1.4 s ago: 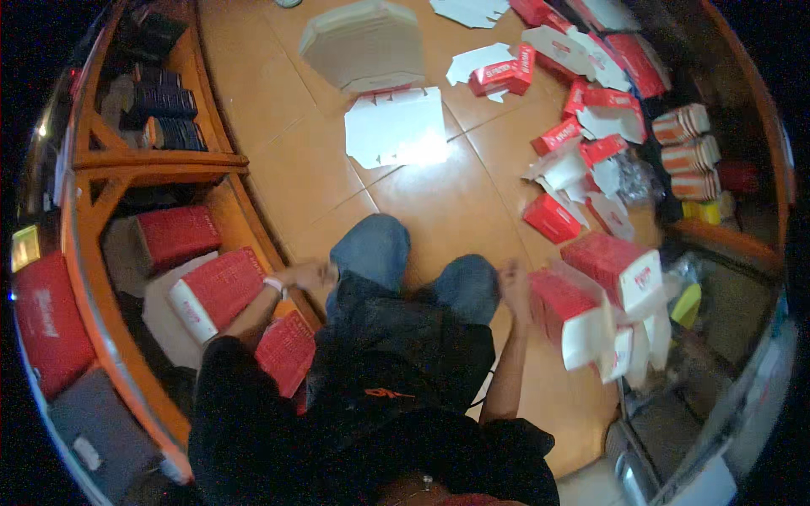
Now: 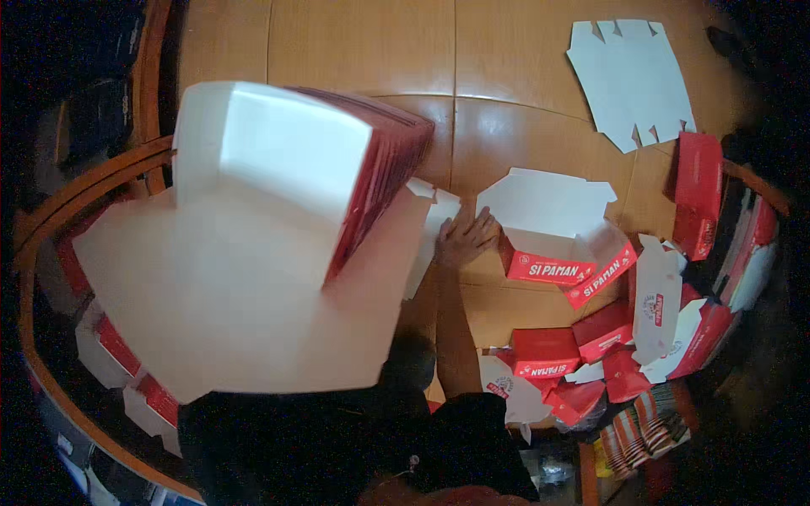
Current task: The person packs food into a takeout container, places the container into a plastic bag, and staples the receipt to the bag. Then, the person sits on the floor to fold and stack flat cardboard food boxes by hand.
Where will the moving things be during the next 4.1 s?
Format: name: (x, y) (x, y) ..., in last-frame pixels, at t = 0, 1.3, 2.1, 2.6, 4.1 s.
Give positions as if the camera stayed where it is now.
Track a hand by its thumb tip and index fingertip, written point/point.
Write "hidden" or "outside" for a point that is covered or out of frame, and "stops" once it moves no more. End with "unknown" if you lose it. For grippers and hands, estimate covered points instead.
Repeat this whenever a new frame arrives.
flat white cardboard box blanks: (428, 228) (498, 289) (412, 387) stops
left hand: (289, 226)/(266, 216) (375, 304)/(405, 292) (332, 210)/(319, 192) (335, 209)/(322, 192) (266, 31)/outside
right hand: (451, 216)/(473, 202) (451, 289)/(463, 277) (522, 417)/(556, 386) outside (262, 320)/(182, 363)

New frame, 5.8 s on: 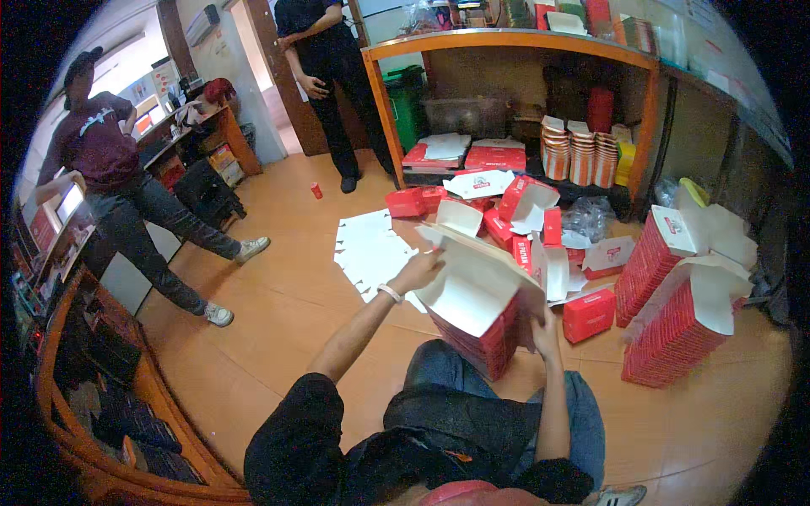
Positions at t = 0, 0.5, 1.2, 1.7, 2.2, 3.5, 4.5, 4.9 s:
tall stack of nested red food boxes: (478, 306) (497, 316) (503, 310) (497, 321) (499, 320) (493, 286) (499, 280) (498, 281)
left hand: (442, 266)/(441, 252) (492, 267)/(485, 255) (497, 262)/(485, 262) (459, 278)/(473, 257) (460, 275)/(478, 258) (490, 289)/(489, 281) (493, 266)/(493, 262) (491, 275)/(496, 261)
right hand: (530, 317)/(537, 294) (540, 324)/(540, 309) (552, 322)/(548, 312) (534, 337)/(540, 324) (537, 339)/(543, 328) (505, 366)/(509, 364) (492, 375)/(499, 371) (490, 376)/(498, 371)

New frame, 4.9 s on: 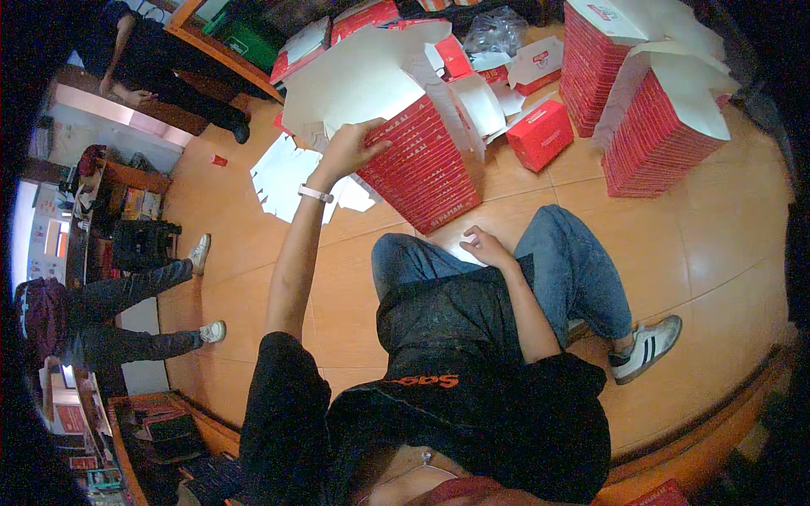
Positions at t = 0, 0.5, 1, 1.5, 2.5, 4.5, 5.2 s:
left hand: (390, 145)/(390, 126) (390, 152)/(385, 123) (394, 163)/(376, 125) (393, 163)/(376, 125) (386, 158)/(375, 129) (384, 169)/(374, 131) (387, 167)/(374, 131)
right hand: (460, 244)/(468, 233) (461, 245)/(468, 233) (462, 246)/(467, 234) (453, 235)/(461, 208) (416, 222)/(415, 185) (477, 205)/(488, 182) (424, 202)/(423, 167)

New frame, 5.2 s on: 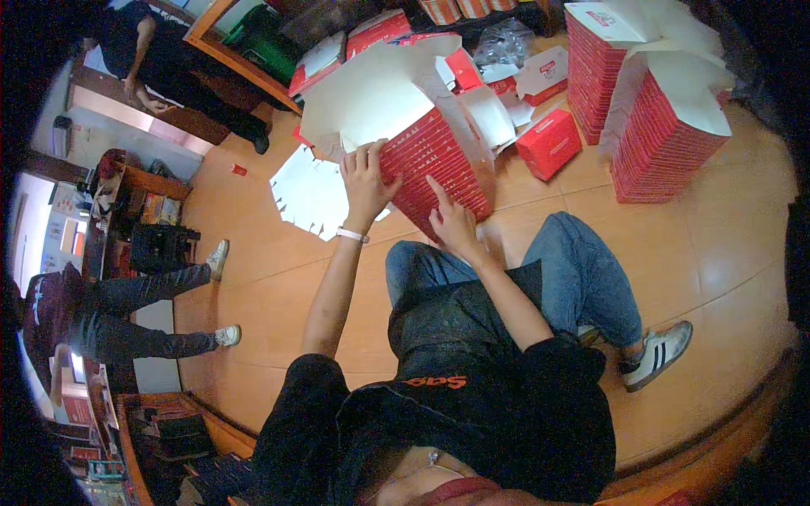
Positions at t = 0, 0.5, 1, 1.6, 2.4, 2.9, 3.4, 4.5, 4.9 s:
right hand: (435, 210)/(433, 176) (435, 214)/(435, 179) (435, 222)/(433, 183) (433, 229)/(430, 203) (439, 227)/(436, 199) (438, 234)/(434, 204) (439, 232)/(435, 216) (440, 234)/(440, 217) (443, 235)/(443, 217)

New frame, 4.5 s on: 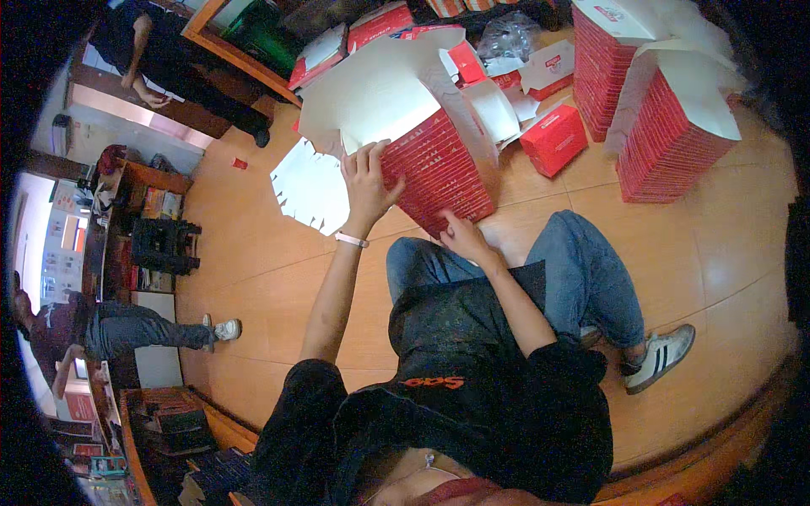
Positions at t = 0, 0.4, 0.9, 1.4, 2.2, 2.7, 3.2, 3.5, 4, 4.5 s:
red folded food box: (553, 140) (553, 140) (553, 140) (553, 140) (553, 140) (553, 140) (553, 140) (553, 140) (550, 128) (573, 143)
left hand: (400, 177)/(388, 143) (401, 180)/(388, 143) (401, 180)/(388, 145) (401, 181)/(387, 145) (401, 182)/(387, 147) (401, 183)/(387, 148) (401, 183)/(387, 148) (404, 185)/(393, 152) (420, 200)/(411, 167) (426, 192)/(402, 156)
right hand: (442, 232)/(442, 215) (445, 233)/(445, 214) (445, 239)/(443, 220) (448, 245)/(447, 233) (455, 252)/(458, 251) (455, 249)/(452, 235) (457, 257)/(459, 250) (478, 220)/(493, 198) (525, 138)/(539, 114) (625, 190)/(626, 174)

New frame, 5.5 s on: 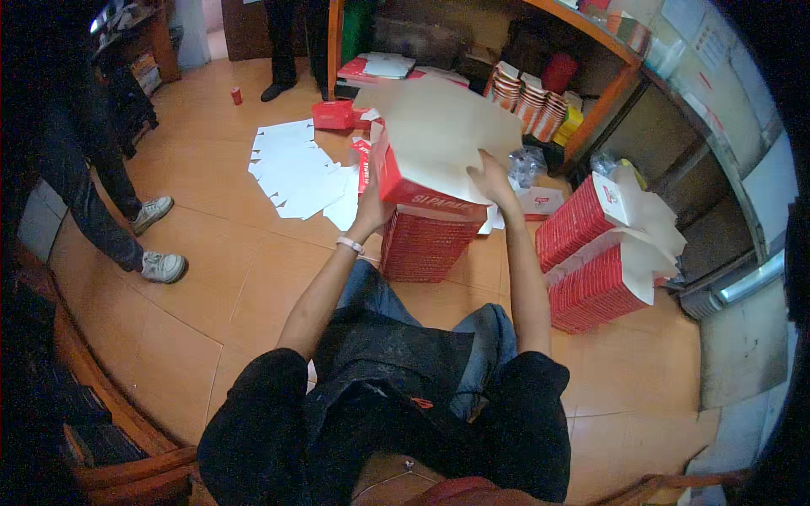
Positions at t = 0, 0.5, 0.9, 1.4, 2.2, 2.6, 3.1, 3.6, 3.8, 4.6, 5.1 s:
tall stack of nested red food boxes: (430, 228) (430, 228) (430, 228) (430, 228) (448, 201) (444, 195) (419, 211) (373, 248) stops
red folded food box: (433, 164) (441, 168) (436, 172) (444, 165) (470, 169) (450, 163) (429, 176) (397, 157) (383, 150) (383, 150) hidden
red folded food box: hidden hidden hidden hidden (491, 204) (499, 197) (574, 201) (422, 162) (435, 194) (447, 195) (452, 167)
left hand: (401, 193)/(392, 168) (400, 190)/(392, 168) (402, 192)/(393, 175) (403, 179)/(393, 169) (407, 211)/(404, 186) (412, 215)/(406, 191) (412, 197)/(400, 163) (400, 191)/(401, 172) (396, 189)/(402, 180) (408, 197)/(404, 173) (403, 191)/(390, 153)
right hand: (472, 169)/(481, 149) (423, 175)/(438, 157) (410, 195)/(414, 159) (414, 190)/(419, 170) (502, 205)/(507, 193) (483, 190)/(486, 180) (538, 177)/(545, 162) (461, 155)/(465, 138) (468, 168)/(468, 150) (464, 170)/(468, 143) (499, 172)/(500, 159)

